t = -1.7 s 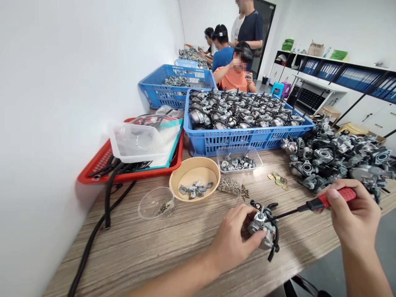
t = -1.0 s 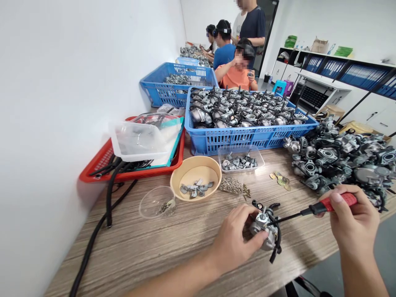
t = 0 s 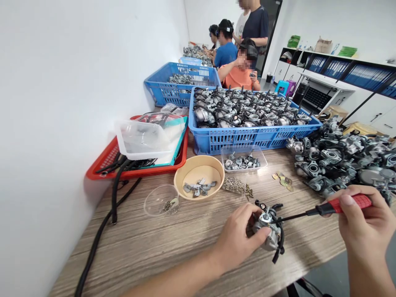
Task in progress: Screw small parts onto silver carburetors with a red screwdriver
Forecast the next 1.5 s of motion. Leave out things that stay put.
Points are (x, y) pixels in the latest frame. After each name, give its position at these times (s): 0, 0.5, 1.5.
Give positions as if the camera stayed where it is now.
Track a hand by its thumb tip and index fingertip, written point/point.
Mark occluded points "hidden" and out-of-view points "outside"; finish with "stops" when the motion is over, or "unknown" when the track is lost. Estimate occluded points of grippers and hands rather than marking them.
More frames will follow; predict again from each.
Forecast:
red-handled screwdriver: (327, 209) (326, 206) (292, 187)
right hand: (338, 190)/(344, 196) (332, 189)/(342, 194) (293, 171)/(282, 165)

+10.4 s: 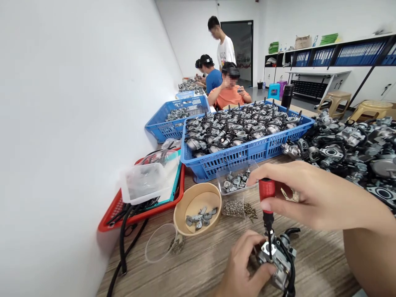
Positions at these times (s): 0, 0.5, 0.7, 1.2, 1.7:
red-handled screwdriver: (268, 214) (273, 206) (272, 207) (270, 206) (271, 214)
left hand: (276, 270)/(270, 246) (282, 288)/(273, 252) (280, 287)/(272, 251) (279, 286)/(272, 250) (283, 293)/(272, 252)
right hand: (258, 201)/(250, 193) (269, 190)/(270, 191) (267, 192)/(268, 193) (262, 194)/(265, 191) (266, 199)/(262, 201)

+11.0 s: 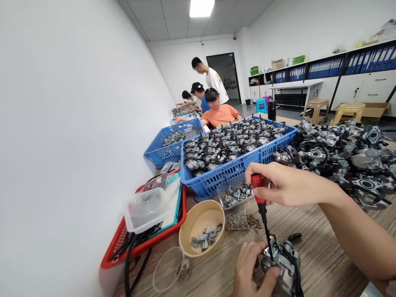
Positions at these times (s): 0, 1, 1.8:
red-handled screwdriver: (262, 211) (264, 216) (263, 221)
silver carburetor with black hoses: (282, 266) (281, 266) (282, 257)
left hand: (275, 271)/(268, 245) (277, 271)/(271, 248) (284, 276)/(277, 242)
right hand: (256, 194)/(251, 189) (253, 201)/(259, 199) (248, 201)/(260, 201)

